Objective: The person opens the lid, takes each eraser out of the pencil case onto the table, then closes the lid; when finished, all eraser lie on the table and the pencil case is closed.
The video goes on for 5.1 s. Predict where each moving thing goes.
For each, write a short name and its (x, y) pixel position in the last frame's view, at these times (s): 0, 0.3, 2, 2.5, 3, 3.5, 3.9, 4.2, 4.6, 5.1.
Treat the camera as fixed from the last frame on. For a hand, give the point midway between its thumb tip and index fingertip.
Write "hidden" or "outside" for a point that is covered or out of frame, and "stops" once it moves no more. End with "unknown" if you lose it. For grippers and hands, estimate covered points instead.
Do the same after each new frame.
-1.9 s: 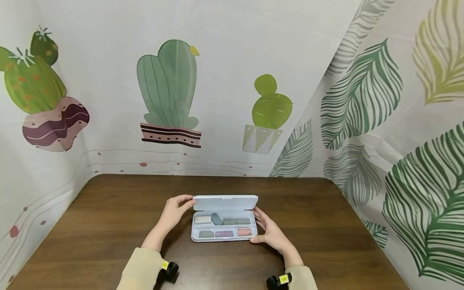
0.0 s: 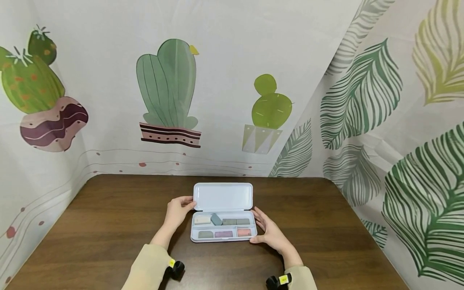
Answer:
white eraser: (202, 220) (202, 220) (202, 220) (205, 220) (205, 220) (205, 219) (204, 218) (199, 217) (190, 217) (183, 220)
left hand: (195, 201) (194, 202) (207, 219) (206, 220) (205, 220) (206, 219) (206, 217) (201, 215) (191, 215) (184, 219)

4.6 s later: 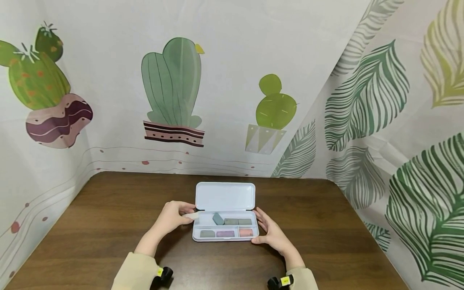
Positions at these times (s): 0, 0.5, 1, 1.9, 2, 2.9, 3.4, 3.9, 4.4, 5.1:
white eraser: (192, 216) (185, 219) (187, 221) (183, 221) stops
left hand: (193, 214) (186, 218) (188, 221) (197, 211) (201, 212) (220, 218) (223, 221) stops

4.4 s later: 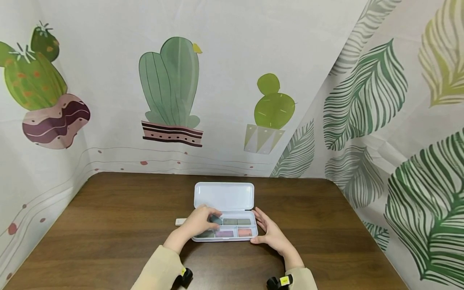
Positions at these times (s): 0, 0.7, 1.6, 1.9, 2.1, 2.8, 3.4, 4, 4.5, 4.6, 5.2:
teal blue eraser: (217, 220) (215, 221) (214, 221) (214, 221) (214, 221) (214, 221) (213, 221) (205, 213) (185, 210) (181, 211) (168, 220)
left hand: (221, 223) (220, 223) (217, 221) (217, 222) (216, 221) (215, 222) (214, 221) (206, 213) (186, 209) (182, 209) (170, 218)

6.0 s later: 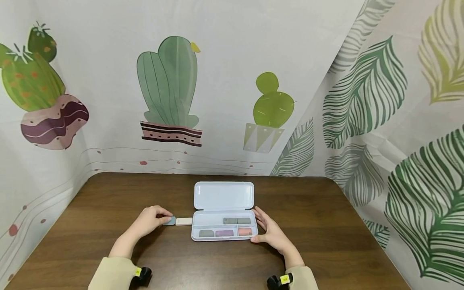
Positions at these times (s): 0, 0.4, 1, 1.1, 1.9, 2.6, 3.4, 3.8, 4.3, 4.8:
left hand: (172, 219) (172, 219) (177, 211) (180, 210) (216, 216) (230, 220) stops

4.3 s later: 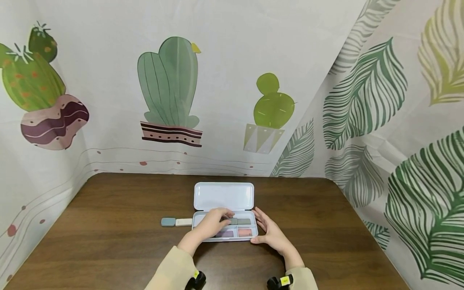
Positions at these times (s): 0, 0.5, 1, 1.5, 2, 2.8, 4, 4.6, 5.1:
grey eraser: (232, 222) (232, 222) (232, 221) (231, 220) (220, 216) (178, 212) (153, 222) stops
left hand: (233, 219) (233, 221) (232, 222) (232, 221) (220, 216) (178, 212) (153, 222) (155, 221) (156, 219)

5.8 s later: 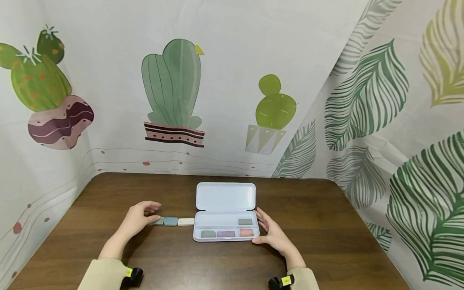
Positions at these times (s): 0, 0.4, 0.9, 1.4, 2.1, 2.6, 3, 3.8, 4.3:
left hand: (160, 212) (177, 206) (211, 210) (236, 215) (249, 220) stops

